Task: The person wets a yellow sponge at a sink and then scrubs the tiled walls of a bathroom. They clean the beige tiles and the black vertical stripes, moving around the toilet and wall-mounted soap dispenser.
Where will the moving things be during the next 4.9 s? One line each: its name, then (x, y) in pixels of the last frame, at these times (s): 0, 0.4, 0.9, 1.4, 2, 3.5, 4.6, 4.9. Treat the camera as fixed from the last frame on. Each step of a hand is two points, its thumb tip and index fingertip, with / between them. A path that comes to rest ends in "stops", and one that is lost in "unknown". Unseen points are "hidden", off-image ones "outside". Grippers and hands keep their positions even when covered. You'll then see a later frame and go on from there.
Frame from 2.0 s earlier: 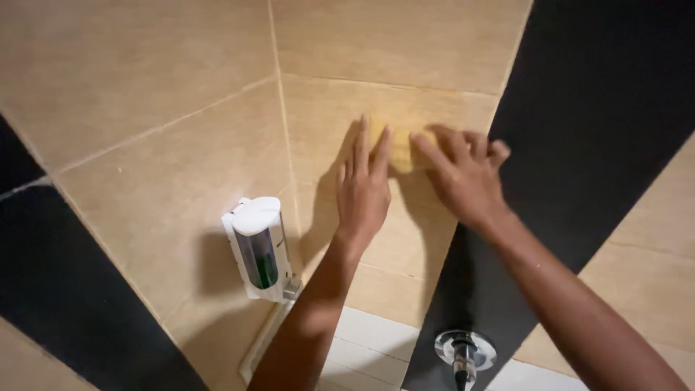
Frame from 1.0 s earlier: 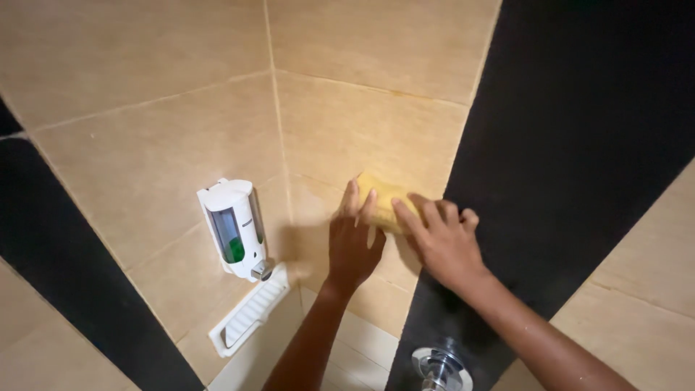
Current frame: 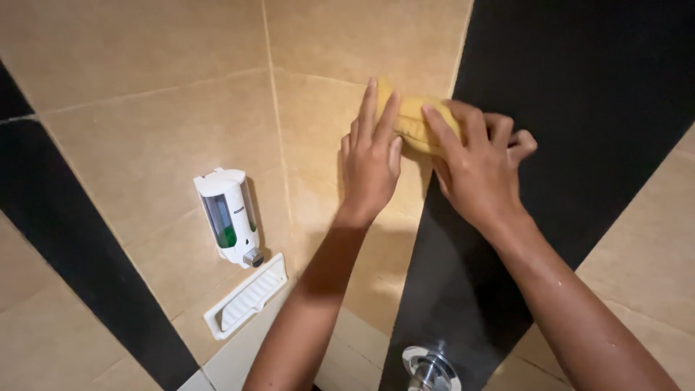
yellow sponge: (416, 119) (389, 187) (366, 234) (317, 172) (300, 202) (319, 243) (305, 244) (315, 251)
left hand: (396, 143)/(392, 93) (379, 209)/(374, 172) (357, 256)/(351, 223) (306, 191)/(304, 162) (300, 225)/(288, 199) (311, 268)/(306, 235) (304, 286)/(296, 250) (306, 293)/(301, 255)
right hand: (439, 159)/(428, 114) (412, 224)/(400, 190) (393, 270)/(382, 245) (344, 198)/(327, 172) (322, 226)/(310, 206) (339, 270)/(324, 246) (325, 270)/(310, 247) (337, 279)/(320, 253)

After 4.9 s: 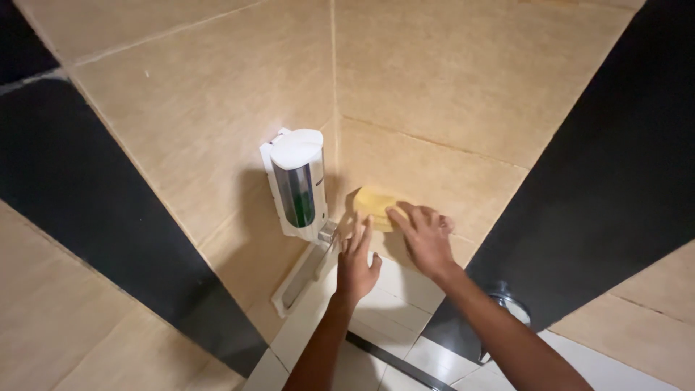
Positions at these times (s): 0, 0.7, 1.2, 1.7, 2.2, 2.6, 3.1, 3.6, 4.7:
yellow sponge: (380, 209) (417, 156) (411, 208) (412, 215) (474, 159) (471, 189) (461, 236) (530, 209) (530, 254)
left hand: (375, 254)/(367, 215) (407, 204)/(404, 161) (394, 253)/(396, 215) (401, 260)/(401, 219) (458, 211)/(461, 166) (452, 234)/(459, 196) (446, 285)/(447, 245) (508, 256)/(519, 216) (518, 296)/(511, 264)
right hand: (409, 237)/(389, 210) (451, 190)/(435, 159) (433, 241)/(421, 218) (442, 245)/(424, 221) (512, 191)/(498, 163) (499, 233)/(482, 203) (495, 274)/(468, 246) (555, 243)/(542, 218) (542, 283)/(541, 267)

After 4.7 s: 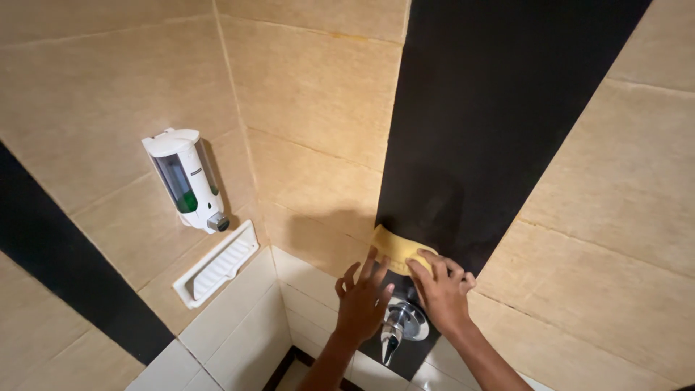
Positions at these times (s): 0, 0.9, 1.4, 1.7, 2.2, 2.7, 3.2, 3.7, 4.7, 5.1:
yellow sponge: (403, 251) (449, 225) (439, 262) (446, 261) (500, 214) (463, 280) (452, 276) (394, 257) (407, 136) (404, 187)
left hand: (390, 289)/(385, 260) (427, 261)/(428, 232) (418, 302)/(419, 271) (429, 301)/(430, 268) (475, 250)/(475, 212) (444, 316)/(442, 281) (432, 318)/(427, 279) (383, 290)/(370, 255) (399, 176)/(389, 125) (389, 226)/(386, 186)
right hand: (413, 279)/(410, 263) (467, 262)/(468, 229) (459, 292)/(455, 266) (467, 287)/(462, 262) (530, 250)/(526, 215) (483, 308)/(480, 284) (469, 302)/(465, 278) (412, 280)/(403, 255) (439, 174)/(431, 127) (429, 218)/(419, 189)

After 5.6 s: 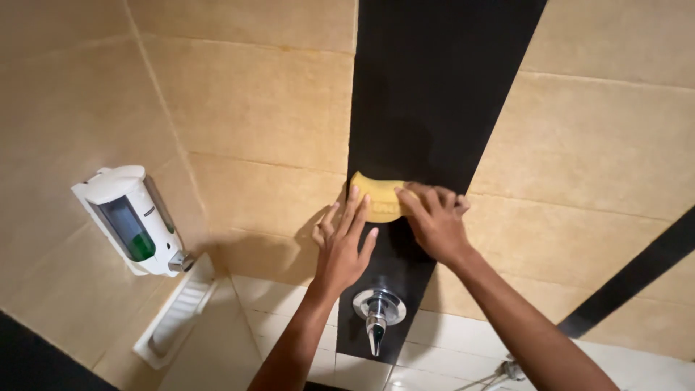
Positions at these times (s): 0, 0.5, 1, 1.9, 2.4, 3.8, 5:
yellow sponge: (382, 199) (423, 138) (430, 167) (486, 187) (475, 219) (517, 214) (577, 210)
left hand: (373, 232)/(365, 197) (415, 171)/(405, 128) (422, 199)/(414, 162) (474, 214)/(461, 180) (458, 247)/(456, 221) (497, 244)/(495, 209) (556, 239)/(561, 201)
right hand: (410, 216)/(398, 192) (451, 152)/(441, 126) (455, 191)/(447, 164) (508, 209)/(504, 183) (493, 243)/(484, 226) (534, 236)/(534, 211) (592, 232)/(597, 202)

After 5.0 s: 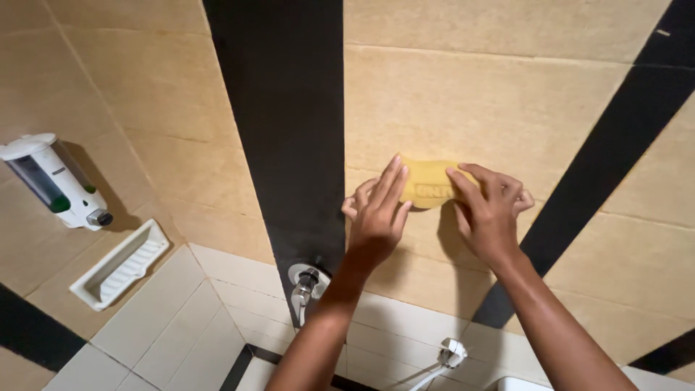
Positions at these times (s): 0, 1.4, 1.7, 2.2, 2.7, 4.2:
yellow sponge: (431, 181) (430, 199) (426, 229) (433, 256) (494, 184) (532, 239)
left hand: (408, 209)/(405, 169) (413, 222)/(405, 185) (410, 253)/(405, 221) (415, 274)/(411, 245) (461, 205)/(464, 168) (499, 251)/(514, 223)
right hand: (458, 206)/(449, 173) (455, 220)/(446, 195) (449, 251)/(439, 228) (456, 275)/(446, 251) (514, 211)/(516, 178) (549, 264)/(551, 238)

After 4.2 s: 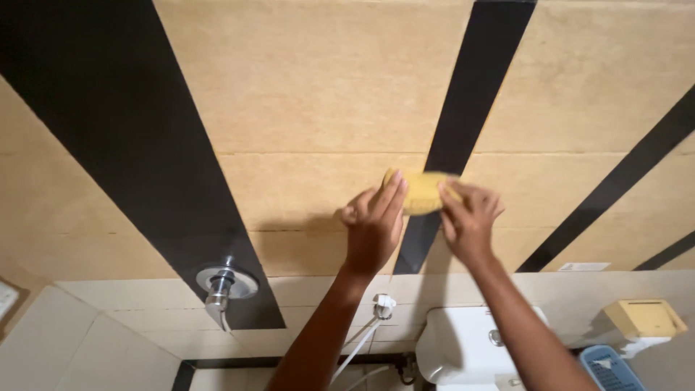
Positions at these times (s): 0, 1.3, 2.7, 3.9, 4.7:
yellow sponge: (424, 192) (451, 198) (477, 208) (318, 176) (171, 140)
left hand: (397, 212)/(404, 182) (427, 215)/(439, 189) (448, 226)/(463, 204) (296, 204)/(286, 167) (149, 164)/(127, 125)
right hand: (443, 211)/(439, 188) (470, 217)/(467, 195) (496, 223)/(491, 202) (344, 194)/(338, 165) (212, 159)/(187, 125)

